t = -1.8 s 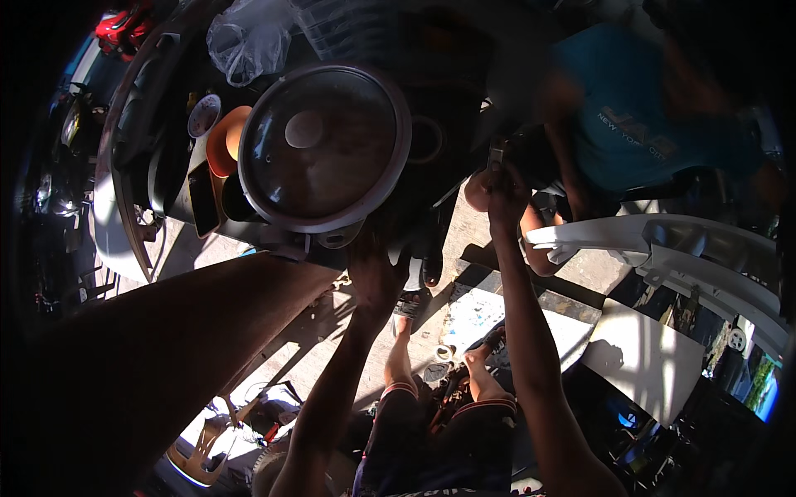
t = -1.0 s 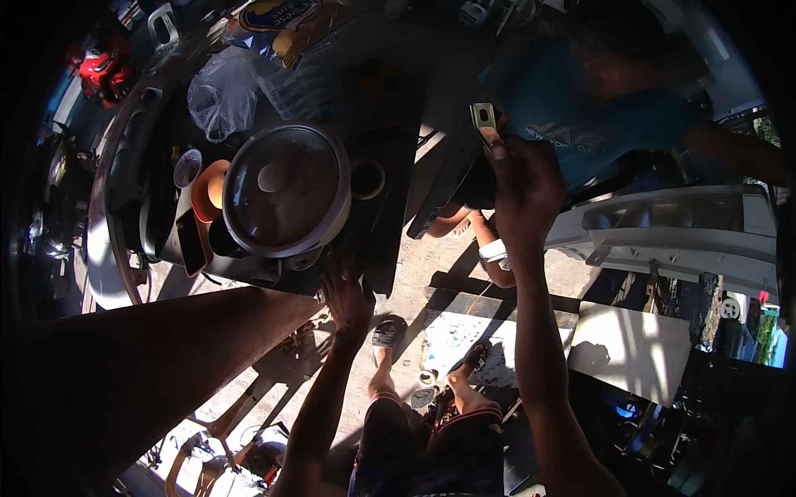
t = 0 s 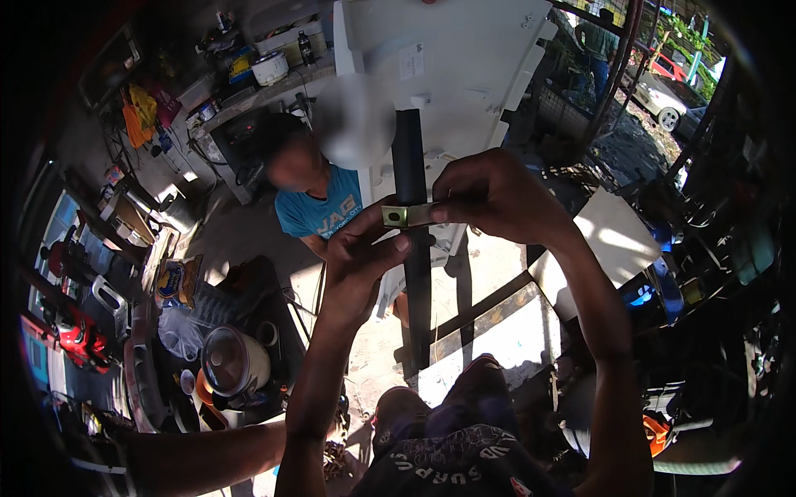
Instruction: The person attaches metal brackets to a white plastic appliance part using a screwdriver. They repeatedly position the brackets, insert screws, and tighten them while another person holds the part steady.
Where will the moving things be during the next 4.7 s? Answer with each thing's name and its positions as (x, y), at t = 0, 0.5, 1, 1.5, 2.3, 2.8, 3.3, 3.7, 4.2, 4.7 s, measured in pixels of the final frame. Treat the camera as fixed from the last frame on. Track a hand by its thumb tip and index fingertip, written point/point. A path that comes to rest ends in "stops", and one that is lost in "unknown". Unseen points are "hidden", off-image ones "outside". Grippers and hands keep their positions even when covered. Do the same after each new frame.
black bar with metal brackets: (415, 230) (522, 174) (567, 149) (597, 138) (522, 119) (519, 104) (521, 92) (513, 88) (529, 85) (534, 98)
left hand: (406, 240)/(410, 204) (524, 154)/(515, 148) (578, 153)/(567, 134) (535, 188)/(519, 179) (461, 157)/(450, 151) (493, 135)/(464, 121) (502, 129)/(469, 120) (518, 93)/(473, 80) (521, 84)/(495, 61) (506, 110)/(487, 88)
right hand: (439, 221)/(446, 207) (583, 159)/(569, 143) (571, 168)/(569, 142) (598, 150)/(594, 131) (526, 118)/(522, 111) (522, 114)/(524, 105) (529, 108)/(528, 90) (524, 107)/(526, 87) (526, 93)/(529, 77) (544, 113)/(540, 98)

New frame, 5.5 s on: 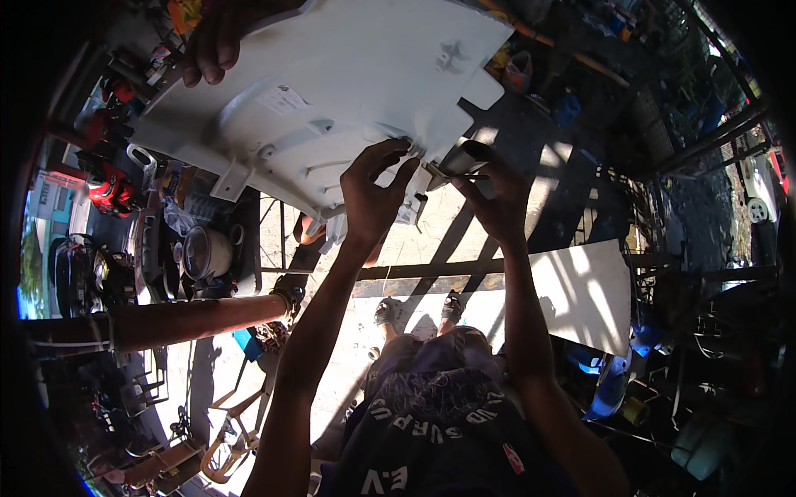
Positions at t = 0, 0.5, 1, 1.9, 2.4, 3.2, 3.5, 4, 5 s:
black bar with metal brackets: (456, 165) (447, 160) (486, 160) (413, 220) (513, 151) (470, 129) (464, 140) (451, 147) (390, 236)
left hand: (412, 165)/(403, 144) (403, 165)/(399, 148) (398, 175)/(391, 159) (391, 275)/(399, 233) (377, 205)/(357, 172) (428, 162)/(408, 123) (405, 169)/(385, 132) (420, 178)/(407, 140) (345, 289)/(337, 252)
right hand: (452, 182)/(459, 163) (450, 181)/(462, 162) (487, 178)/(500, 156) (463, 251)/(467, 241) (516, 185)/(528, 161) (483, 144)/(485, 116) (488, 147)/(489, 115) (473, 138)/(470, 107) (517, 239)/(510, 216)

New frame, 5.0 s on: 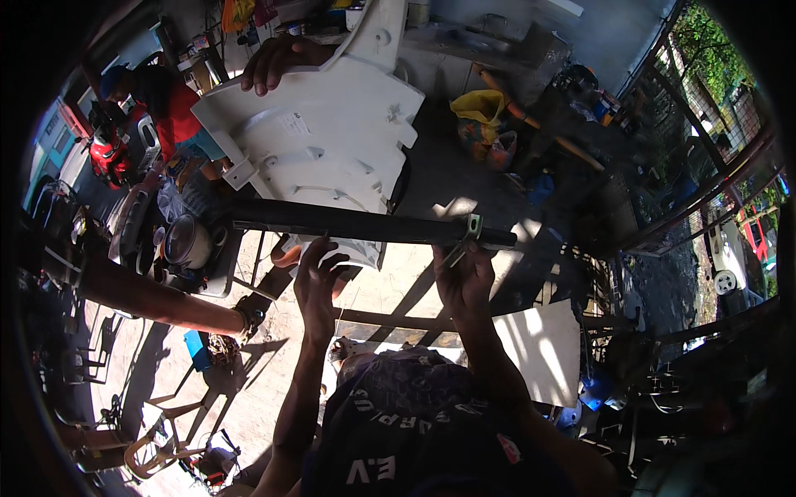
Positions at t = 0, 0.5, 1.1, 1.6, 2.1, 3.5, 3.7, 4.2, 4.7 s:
black bar with metal brackets: (373, 227) (327, 247) (300, 270) (308, 248) (378, 211) (455, 225) (424, 233) (390, 304) (403, 323)
left hand: (327, 261)/(326, 237) (394, 278)/(384, 262) (364, 271)/(350, 256) (376, 265)/(358, 237) (399, 273)/(403, 222) (400, 258)/(419, 200) (401, 259)/(433, 206) (389, 302)/(414, 264) (402, 332)/(425, 313)
right hand: (469, 246)/(465, 227) (406, 268)/(387, 262) (367, 299)/(370, 277) (386, 283)/(404, 255) (410, 284)/(412, 253) (427, 257)/(432, 233) (399, 259)/(406, 234) (375, 308)/(381, 296) (405, 326)/(416, 314)

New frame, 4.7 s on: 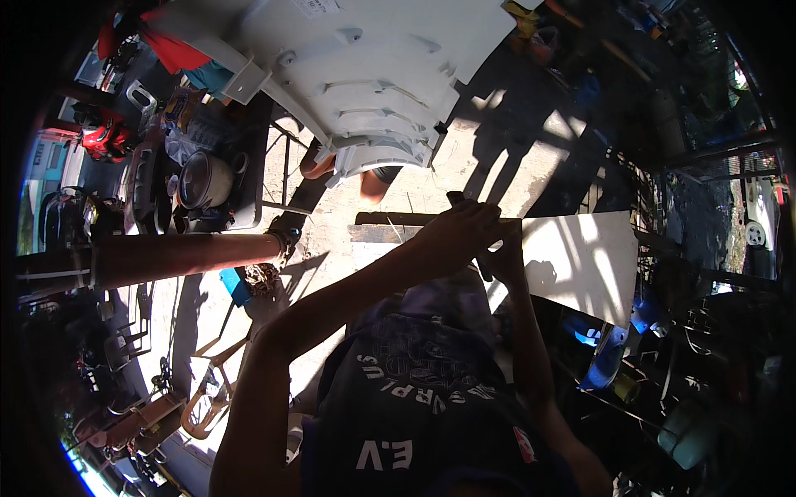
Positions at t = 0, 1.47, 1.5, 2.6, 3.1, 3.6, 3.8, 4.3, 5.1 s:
black bar with metal brackets: (479, 236) (497, 113) (495, 113) (505, 95) (517, 105) (509, 102) (512, 99) (518, 100) (515, 91)
left hand: (483, 249)/(514, 227) (481, 146)/(461, 127) (478, 145)/(458, 128) (458, 127)/(442, 93) (428, 135)/(420, 108) (435, 140)/(423, 114) (441, 135)/(426, 112) (483, 117)/(450, 90) (478, 115)/(449, 85)
right hand: (476, 237)/(487, 222) (501, 121)/(512, 106) (499, 121)/(510, 106) (505, 104)/(510, 94) (531, 107)/(539, 94) (520, 105)/(530, 96) (522, 102)/(531, 94) (512, 111)/(519, 104) (493, 108)/(501, 93)

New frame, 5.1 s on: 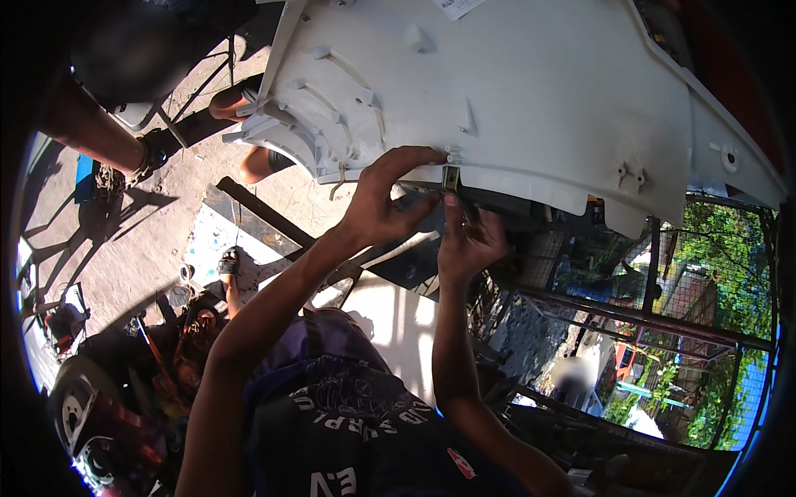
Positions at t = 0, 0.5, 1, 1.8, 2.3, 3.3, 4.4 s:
black bar with metal brackets: (479, 201) (479, 200) (479, 195) (479, 192) (464, 182) (401, 151) (356, 148)
left hand: (436, 201)/(437, 157) (445, 196)/(437, 141) (447, 180)/(445, 133) (445, 179)/(447, 132) (443, 173)/(459, 132) (350, 151)/(343, 130) (299, 165)/(304, 145)
right hand: (448, 200)/(465, 192) (451, 187)/(467, 178) (450, 180)/(462, 181) (459, 181)/(479, 174) (453, 180)/(464, 168) (418, 165)/(442, 153) (433, 176)/(491, 149)

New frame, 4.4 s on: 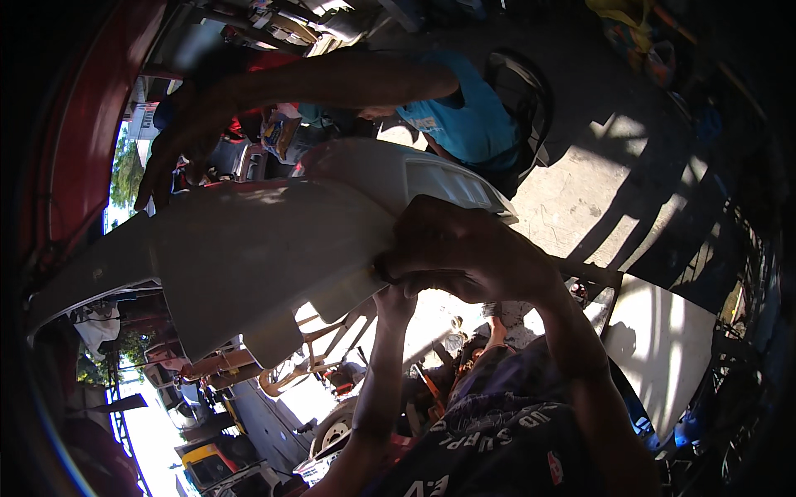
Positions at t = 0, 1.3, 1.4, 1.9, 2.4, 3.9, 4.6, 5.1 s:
black bar with metal brackets: (404, 263) (426, 222) (441, 214) (469, 206) (487, 234) (494, 209) (468, 220) (508, 278)
left hand: (421, 264)/(412, 252) (427, 230)/(424, 211) (436, 227)/(434, 202) (443, 214)/(433, 179) (454, 209)/(452, 182) (482, 225)/(472, 201) (477, 228)/(460, 201) (473, 223)/(455, 202)
right hand: (420, 283)/(378, 276) (442, 255)/(422, 210) (459, 247)/(445, 207) (478, 239)/(495, 236) (480, 233)/(497, 227) (492, 238)/(499, 225) (447, 250)/(457, 220) (494, 266)/(501, 244)

